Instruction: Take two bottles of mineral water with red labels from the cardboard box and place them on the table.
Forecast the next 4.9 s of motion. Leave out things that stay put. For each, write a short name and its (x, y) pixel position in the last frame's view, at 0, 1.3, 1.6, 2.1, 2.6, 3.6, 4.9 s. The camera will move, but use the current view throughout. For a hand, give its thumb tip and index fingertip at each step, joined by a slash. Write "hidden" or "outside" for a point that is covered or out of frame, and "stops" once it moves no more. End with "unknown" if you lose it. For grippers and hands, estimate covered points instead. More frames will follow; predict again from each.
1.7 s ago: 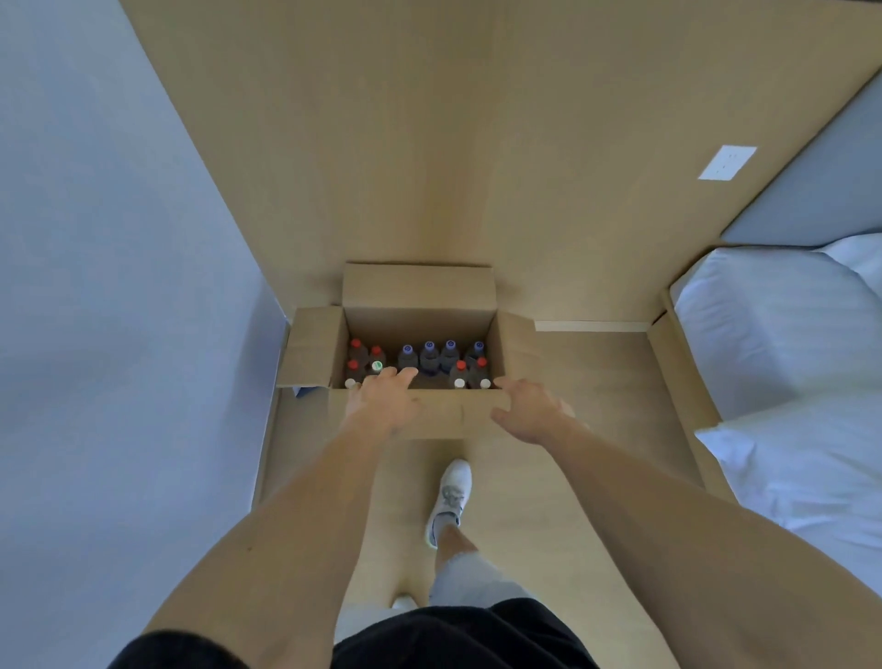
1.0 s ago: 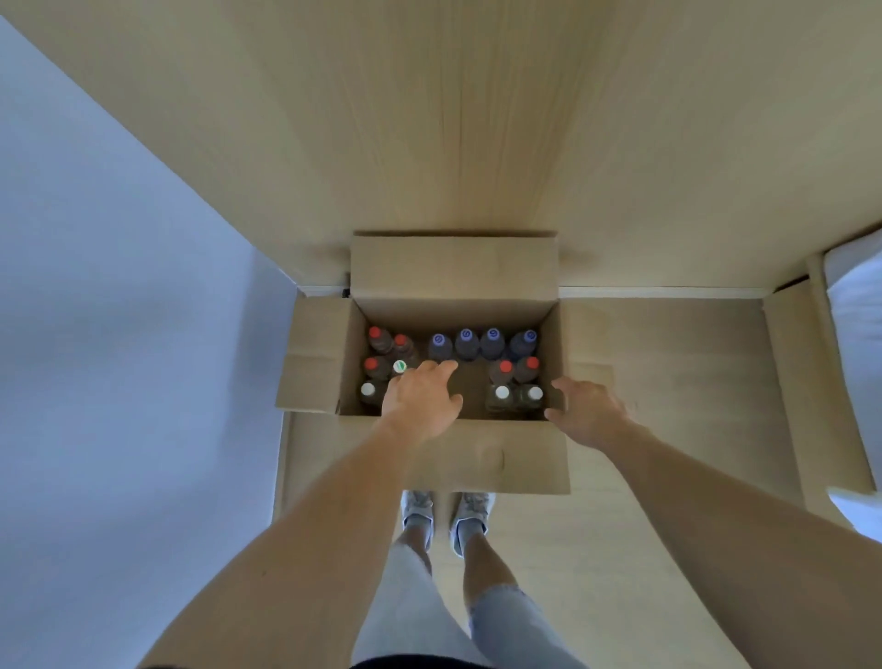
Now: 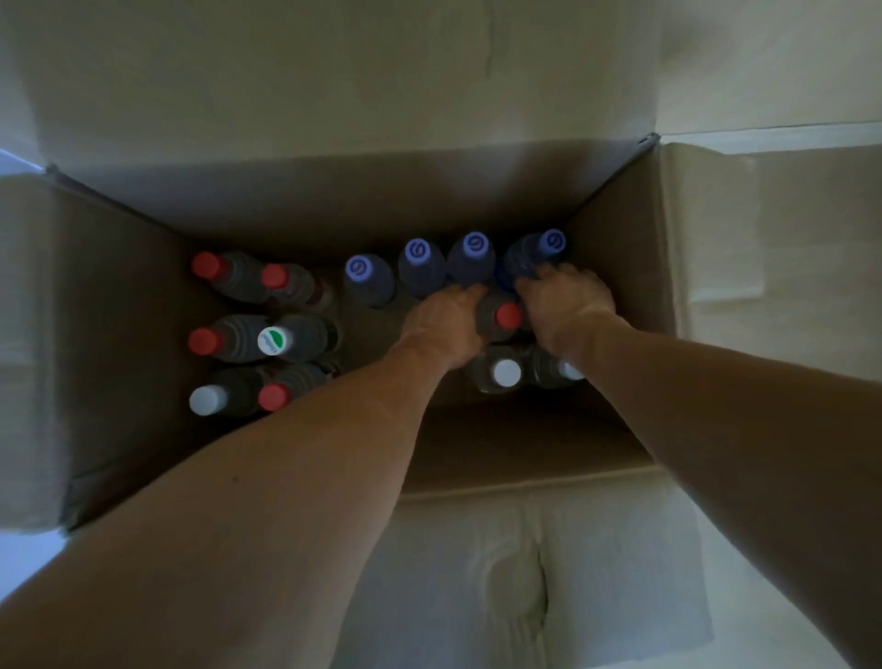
red-label water bottle with red cap: (496, 317) (412, 325) (416, 317) (408, 319) (397, 291) hidden hidden
red-label water bottle with red cap: hidden (469, 315) (463, 321) (461, 313) (475, 282) hidden hidden
left hand: (496, 329)/(489, 305) (411, 344)/(412, 293) (418, 346)/(407, 288) (415, 346)/(404, 297) (405, 310)/(400, 253) unknown
right hand: (535, 315)/(522, 284) (488, 312)/(480, 295) (463, 335)/(447, 298) (465, 333)/(453, 295) (489, 293)/(470, 235) unknown

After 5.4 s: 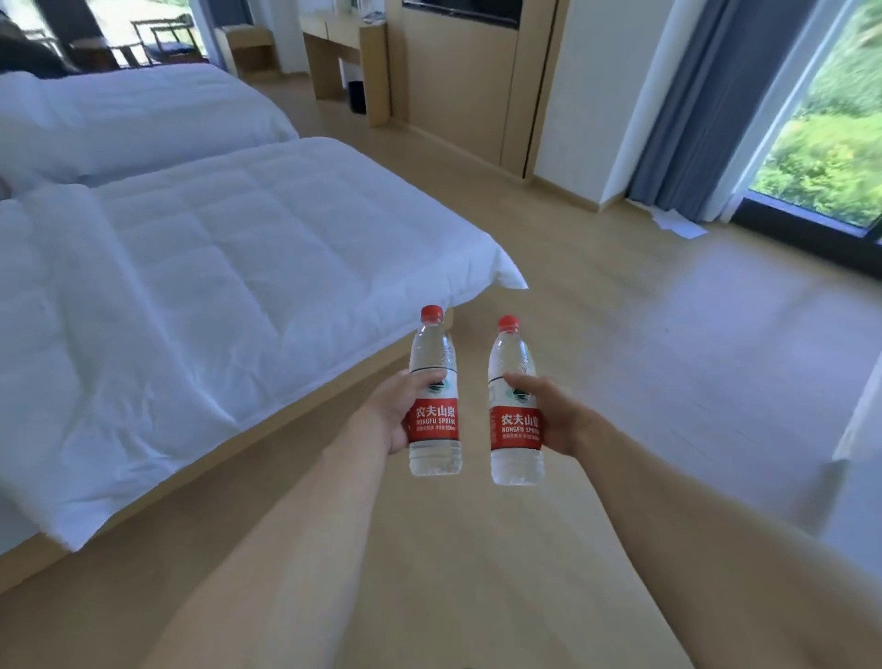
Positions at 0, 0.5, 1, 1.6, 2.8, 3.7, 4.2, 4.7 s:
red-label water bottle with red cap: (434, 395) (531, 342) (562, 257) (614, 208) (576, 131) (526, 98) (473, 81) (441, 74)
red-label water bottle with red cap: (514, 404) (587, 360) (604, 275) (657, 221) (603, 132) (545, 98) (490, 82) (458, 73)
left hand: (449, 380)/(448, 382) (552, 327)/(549, 336) (580, 246)/(579, 259) (629, 196)/(620, 206) (585, 121)/(577, 129) (532, 89)/(524, 98) (478, 73)/(471, 82) (444, 67)/(439, 74)
right hand: (499, 385)/(493, 393) (580, 335)/(569, 349) (600, 256)/(593, 273) (654, 203)/(652, 219) (599, 119)/(597, 134) (539, 89)/(537, 99) (484, 72)/(483, 83) (452, 64)/(452, 74)

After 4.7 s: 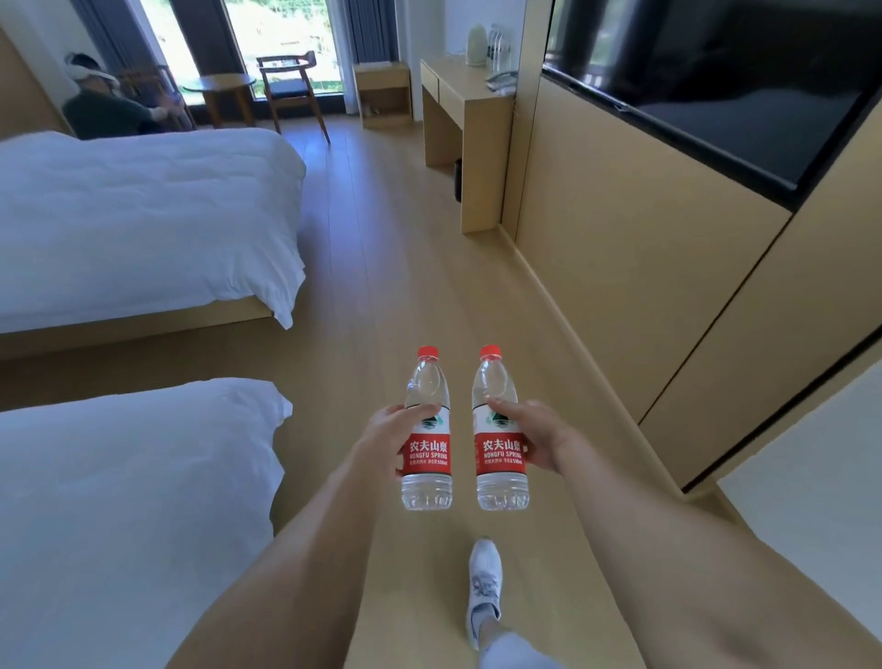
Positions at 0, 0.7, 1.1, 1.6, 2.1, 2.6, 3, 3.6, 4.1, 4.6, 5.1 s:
red-label water bottle with red cap: (427, 430) (413, 254) (397, 204) (388, 172) (380, 131) (380, 115) (385, 92) (398, 78) (419, 65) (454, 52) (482, 53)
red-label water bottle with red cap: (498, 430) (460, 250) (436, 198) (419, 164) (406, 130) (403, 112) (406, 90) (416, 81) (433, 70) (463, 56) (491, 54)
left hand: (445, 413)/(429, 417) (423, 239)/(412, 249) (405, 191)/(398, 201) (394, 158)/(387, 170) (386, 119)/(379, 132) (384, 103)/(379, 116) (389, 84)/(385, 92) (402, 70)/(398, 79) (422, 59)/(421, 65) (455, 48)/(457, 52) (479, 54)/(485, 52)
right hand: (480, 406)/(485, 414) (447, 231)/(450, 247) (425, 183)/(429, 199) (410, 151)/(415, 166) (398, 117)/(401, 133) (396, 100)/(401, 114) (402, 79)/(404, 91) (412, 71)/(414, 83) (431, 60)/(432, 73) (463, 48)/(466, 57) (486, 54)/(496, 52)

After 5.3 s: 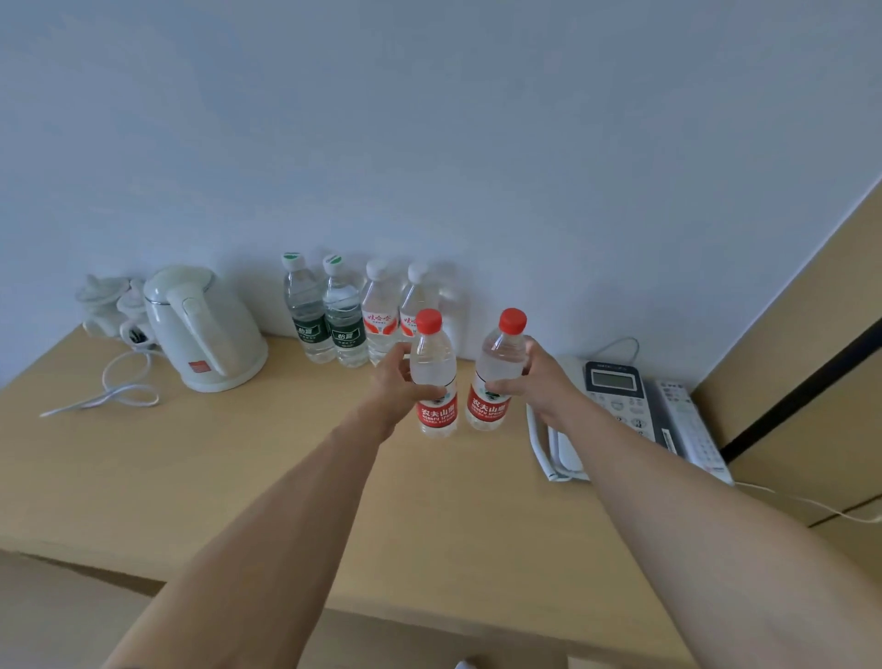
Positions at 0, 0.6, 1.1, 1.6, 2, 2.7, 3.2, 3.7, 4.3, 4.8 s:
red-label water bottle with red cap: (434, 377) (442, 377) (447, 379) (457, 357) (459, 335) (459, 336) (458, 339) (458, 336) stops
red-label water bottle with red cap: (498, 372) (494, 376) (499, 377) (500, 378) (500, 379) (496, 340) stops
left hand: (442, 400)/(424, 359) (451, 394)/(440, 338) (453, 334)/(456, 311) (461, 308)/(466, 287) (466, 290)/(461, 270) (450, 267)/(458, 253) (458, 274)/(458, 269) (452, 276)/(457, 252) (397, 260)/(395, 241) (396, 298)/(400, 280)
right hand: (486, 391)/(498, 348) (487, 388)/(498, 346) (493, 345)/(505, 325) (490, 344)/(506, 327) (491, 342)/(505, 324) (491, 308)/(502, 294) (491, 306)/(511, 290) (512, 304)/(510, 279) (515, 287)/(508, 263) (501, 324)/(503, 302)

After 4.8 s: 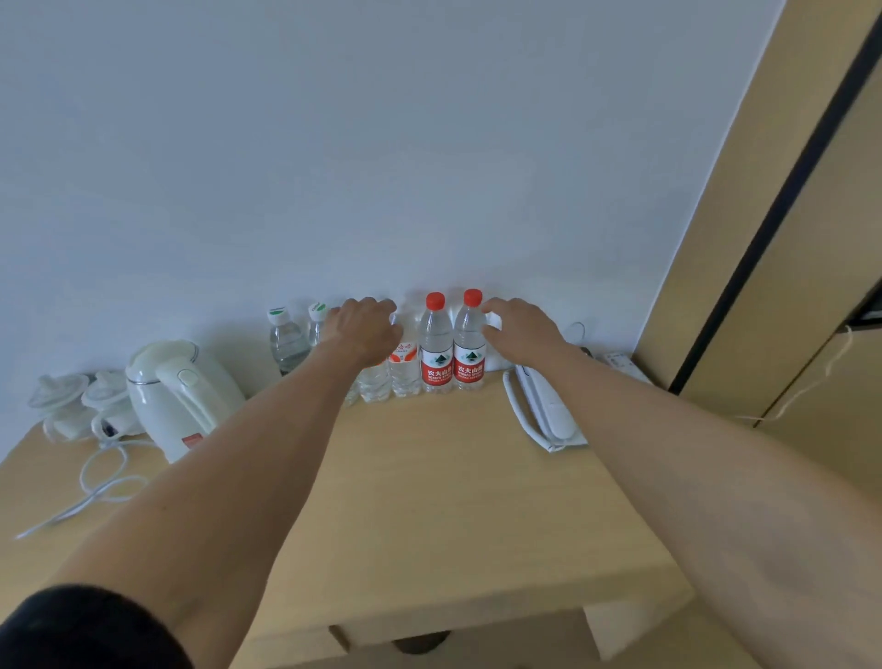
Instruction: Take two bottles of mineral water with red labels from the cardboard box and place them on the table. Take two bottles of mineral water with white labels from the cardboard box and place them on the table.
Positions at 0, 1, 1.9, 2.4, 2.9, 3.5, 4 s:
left hand: (393, 323)/(389, 308) outside outside outside outside outside outside
right hand: (486, 324)/(480, 308) outside unknown

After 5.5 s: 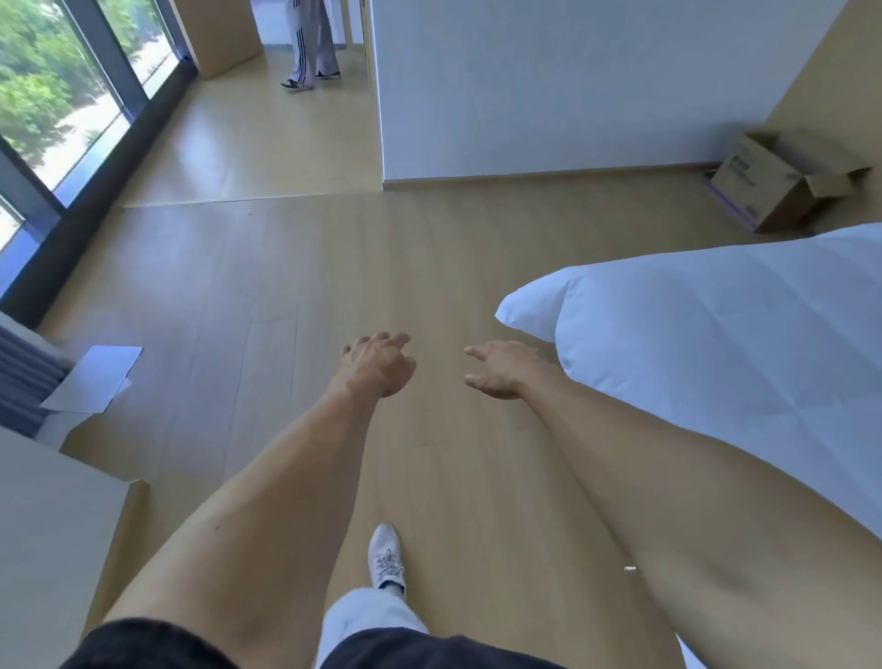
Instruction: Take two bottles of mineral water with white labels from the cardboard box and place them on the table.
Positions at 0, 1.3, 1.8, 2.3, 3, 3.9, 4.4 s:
left hand: (408, 354)/(405, 333) (426, 123)/(428, 122) (479, 85)/(486, 85) (552, 87)/(562, 89) (644, 73)/(654, 76) (734, 57)/(740, 61) (781, 52)/(787, 55)
right hand: (467, 374)/(468, 346) (451, 136)/(454, 131) (493, 100)/(503, 101) (560, 105)/(573, 108) (657, 90)/(670, 92) (744, 67)/(758, 67) (793, 66)/(801, 70)

